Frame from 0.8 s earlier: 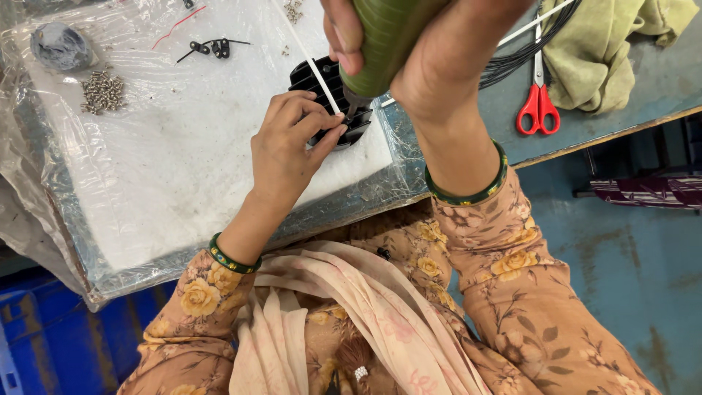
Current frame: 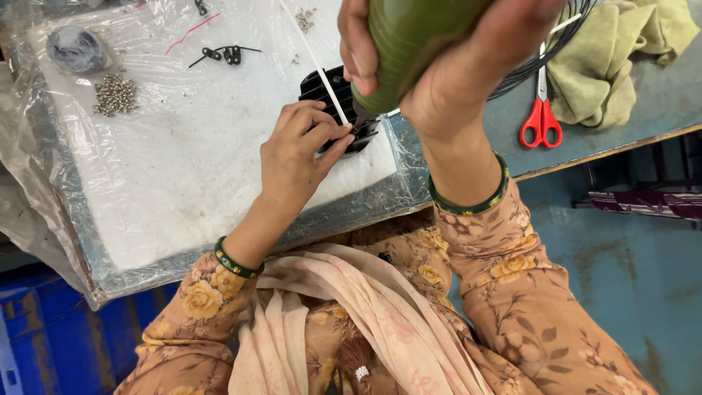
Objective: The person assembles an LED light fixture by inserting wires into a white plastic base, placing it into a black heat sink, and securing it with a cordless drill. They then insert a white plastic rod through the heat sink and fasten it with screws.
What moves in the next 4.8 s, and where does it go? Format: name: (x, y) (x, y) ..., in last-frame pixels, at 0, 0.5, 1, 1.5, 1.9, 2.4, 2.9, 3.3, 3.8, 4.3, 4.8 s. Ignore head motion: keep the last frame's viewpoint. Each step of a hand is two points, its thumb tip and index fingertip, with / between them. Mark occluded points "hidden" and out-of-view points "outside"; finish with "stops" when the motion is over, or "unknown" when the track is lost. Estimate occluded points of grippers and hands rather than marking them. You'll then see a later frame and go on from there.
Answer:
green electric screwdriver: (408, 42) (430, 12) outside (442, 42) (519, 49) (503, 35) (513, 40) (509, 40) (459, 35) (469, 30) (491, 42)
left hand: (348, 136)/(340, 134) (347, 135)/(341, 131) (345, 136)/(339, 130) (329, 132)/(333, 120) (346, 129)/(351, 120) (360, 150)/(349, 128) (360, 149)/(350, 129) (360, 150)/(350, 129) (353, 144)/(349, 129) (356, 142)/(351, 131) (352, 144)/(338, 114)
right hand: (547, 12)/(373, 39) outside (553, 27)/(364, 3) (592, 46)/(390, 24) outside/(484, 38) outside/(476, 29) outside/(484, 26) (698, 68)/(480, 28) outside/(464, 8) outside/(480, 10) (665, 76)/outside

